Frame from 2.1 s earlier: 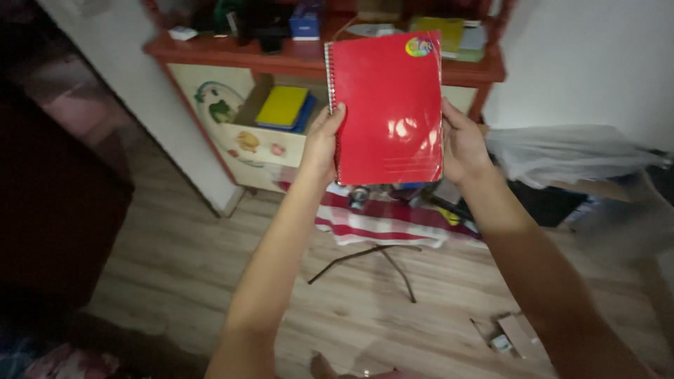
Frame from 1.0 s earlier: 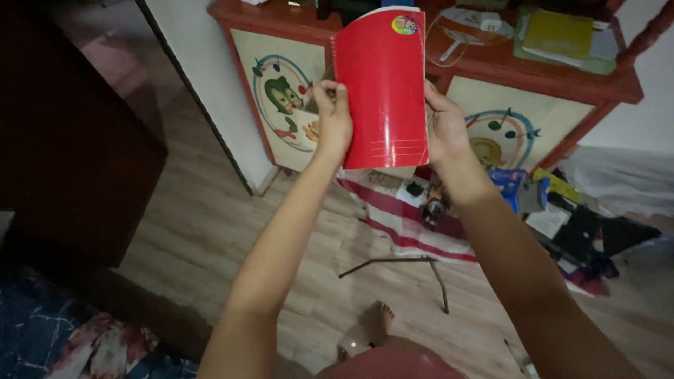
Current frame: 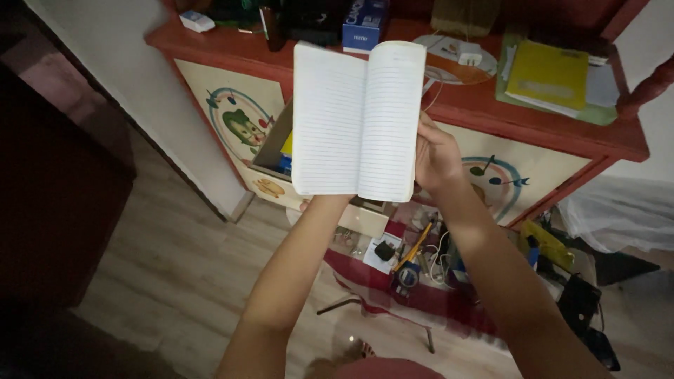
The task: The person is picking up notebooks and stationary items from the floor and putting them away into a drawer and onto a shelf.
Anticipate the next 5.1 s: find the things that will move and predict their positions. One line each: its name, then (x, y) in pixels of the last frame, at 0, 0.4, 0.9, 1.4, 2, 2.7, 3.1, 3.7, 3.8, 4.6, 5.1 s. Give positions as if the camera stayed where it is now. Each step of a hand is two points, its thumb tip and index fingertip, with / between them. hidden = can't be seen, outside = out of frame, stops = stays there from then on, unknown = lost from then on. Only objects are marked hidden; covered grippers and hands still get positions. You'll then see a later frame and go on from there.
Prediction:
red spiral notebook: (358, 121) (365, 118) (339, 152) (335, 140) (331, 142) (330, 135) (330, 135) hidden hidden hidden hidden
left hand: (345, 109)/(376, 104) (346, 131)/(338, 115) (323, 154)/(326, 142) (313, 164)/(319, 145) (310, 167)/(321, 153) (379, 95)/(397, 98) (457, 97)/(498, 106) outside outside outside outside
right hand: (418, 117)/(399, 103) (403, 109)/(385, 107) (361, 151)/(357, 146) (363, 155)/(364, 157) (346, 149)/(349, 146) (434, 108)/(424, 101) (604, 172)/(578, 140) outside outside outside outside

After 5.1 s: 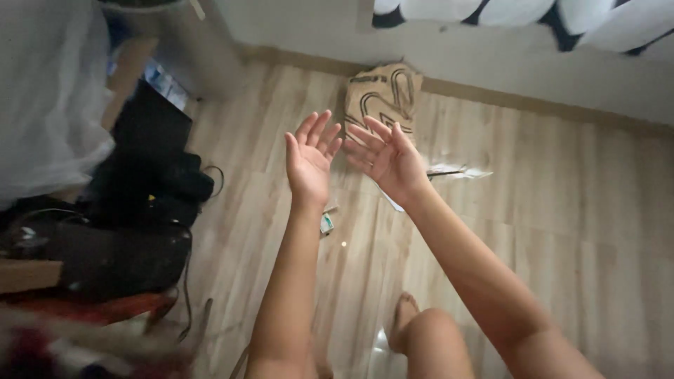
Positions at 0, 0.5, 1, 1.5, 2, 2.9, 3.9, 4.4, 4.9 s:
blue pay envelope pack: (315, 180) (315, 180) (317, 146) (315, 147) (348, 127) (360, 145) (374, 145) (375, 117) (375, 117)
long brown envelope: hidden hidden (311, 109) (311, 109) (311, 109) (311, 109) (313, 144) (310, 143) (364, 124)
left hand: (284, 133)/(314, 112) (320, 99)/(329, 94) (314, 134)/(303, 129) (308, 144)/(304, 146) (340, 136)/(342, 131) (347, 119)/(349, 125) (324, 158)/(302, 154) (317, 151)/(312, 145) (369, 134)/(360, 122)
right hand: (398, 122)/(365, 117) (375, 85)/(356, 87) (357, 94)/(347, 99) (362, 117)/(356, 118) (367, 94)/(352, 102) (364, 118)/(366, 116) (376, 132)/(376, 133) (375, 142)/(376, 119) (376, 117)/(371, 115)

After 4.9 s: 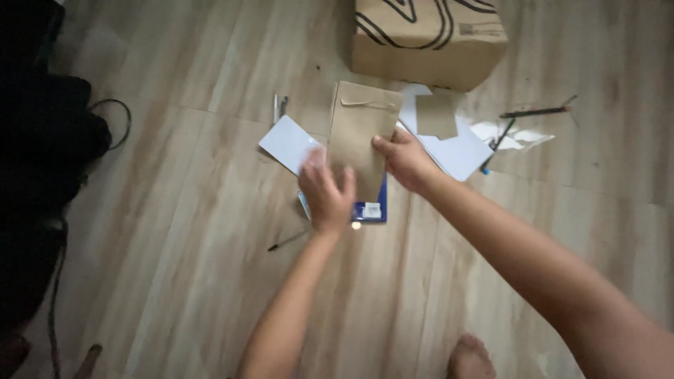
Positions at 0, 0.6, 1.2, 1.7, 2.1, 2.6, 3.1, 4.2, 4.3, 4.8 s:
long brown envelope: (361, 140) (386, 161) (351, 180) (381, 185) (370, 175) (370, 177) (373, 175) (374, 193) (372, 195) (373, 188)
small brown envelope: (436, 116) (436, 116) (436, 116) (441, 95) (435, 102) (515, 125) stops
stack of long white envelopes: (449, 142) (449, 142) (449, 142) (449, 142) (449, 142) (445, 106) (439, 130) (389, 168) (416, 165) (445, 179)
left hand: (357, 173)/(342, 152) (358, 166)/(349, 156) (339, 182)/(334, 172) (370, 186)/(365, 177) (359, 176)/(357, 165) (360, 173)/(355, 165) (360, 181)/(339, 158) (350, 178)/(340, 166) (356, 189)/(343, 177) (372, 199)/(364, 188)
right hand: (376, 137)/(370, 132) (398, 155)/(397, 143) (416, 148)/(426, 124) (413, 133)/(426, 115) (425, 129)/(433, 127) (433, 136)/(459, 102) (435, 148)/(443, 131) (407, 172)/(402, 160) (412, 164)/(411, 155) (439, 168)/(442, 147)

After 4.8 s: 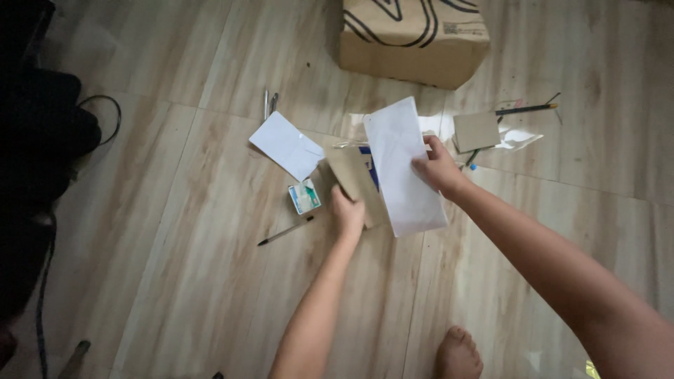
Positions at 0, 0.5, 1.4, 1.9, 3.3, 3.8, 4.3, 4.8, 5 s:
long brown envelope: (353, 184) (359, 176) (402, 168) (392, 172) (406, 170) (405, 113) outside hidden hidden
long brown envelope: hidden (335, 202) (348, 181) hidden hidden hidden hidden hidden hidden
stack of long white envelopes: (405, 167) (388, 148) (403, 163) (393, 168) (407, 165) (382, 99) (285, 48) hidden hidden
left hand: (351, 194)/(343, 185) (397, 191)/(381, 160) (352, 201)/(321, 192) (354, 184)/(342, 169) (354, 185)/(339, 182) (317, 104)/(311, 74) (214, 104)/outside unknown
right hand: (413, 161)/(415, 142) (393, 154)/(379, 153) (409, 160)/(410, 143) (405, 163)/(405, 149) (418, 162)/(417, 149) (401, 100)/(398, 67) outside unknown

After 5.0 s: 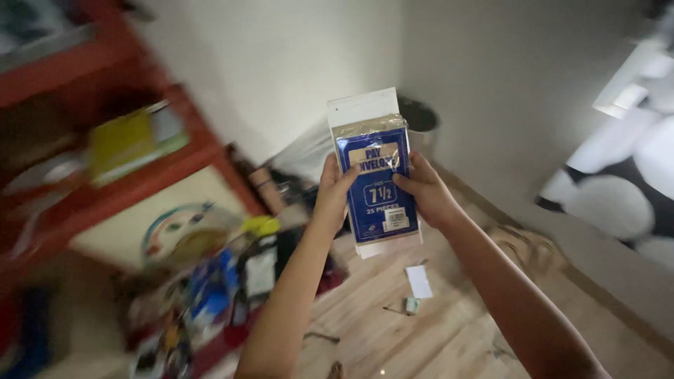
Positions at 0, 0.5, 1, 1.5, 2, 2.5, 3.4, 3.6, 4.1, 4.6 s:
blue pay envelope pack: (377, 181) (241, 228) (62, 330) outside (5, 313) outside outside outside outside outside
long brown envelope: (368, 123) (211, 171) (37, 265) outside (74, 332) (35, 336) hidden hidden hidden (34, 326)
stack of long white envelopes: (375, 173) (244, 216) (91, 308) (26, 336) (61, 300) (24, 307) (37, 316) (44, 317) (37, 319) (35, 328)
left hand: (357, 165)/(354, 151) (218, 208)/(194, 191) (72, 320)/(46, 303) (1, 364)/(8, 344) (41, 325)/(49, 317) (9, 330)/(13, 322) (26, 336)/(32, 316) (30, 336)/(37, 317) (27, 338)/(28, 317) outside/(15, 310)
right hand: (393, 177)/(393, 156) (256, 209)/(248, 196) (87, 305)/(85, 281) (5, 338)/(6, 318) (52, 289)/(55, 280) (14, 299)/(13, 291) (42, 308)/(57, 300) (54, 306)/(64, 296) (48, 312)/(57, 300) (40, 307)/(54, 294)

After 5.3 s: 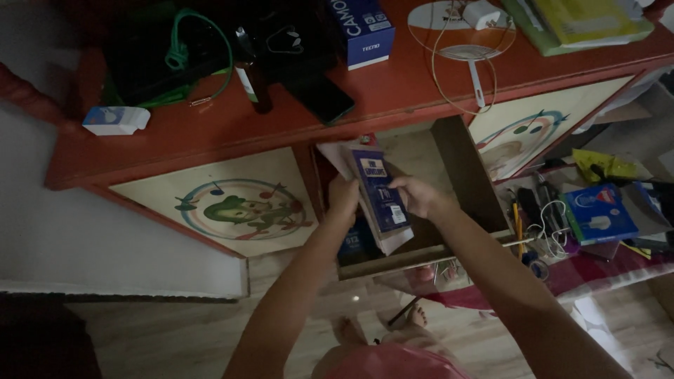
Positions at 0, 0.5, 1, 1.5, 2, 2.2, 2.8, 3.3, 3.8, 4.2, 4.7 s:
blue pay envelope pack: (380, 191) (396, 191) (387, 181) (389, 186) (326, 73) (304, 15) outside outside outside outside outside
long brown envelope: (363, 195) (369, 187) (383, 219) (346, 160) (252, 9) outside outside outside outside outside outside
stack of long white envelopes: (360, 196) (364, 203) (360, 196) (352, 167) (352, 167) (352, 167) (352, 167) (352, 167) (352, 167) (352, 167) hidden
left hand: (360, 171)/(359, 170) (353, 176)/(354, 169) (352, 173)/(353, 165) (365, 168)/(361, 165) (295, 79)/(286, 62) (261, 32)/(232, 5) outside outside outside outside outside
right hand: (389, 186)/(379, 185) (411, 183)/(396, 177) (401, 177)/(392, 174) (404, 171)/(392, 164) (391, 110)/(370, 94) (376, 59)/(350, 30) outside outside outside outside outside

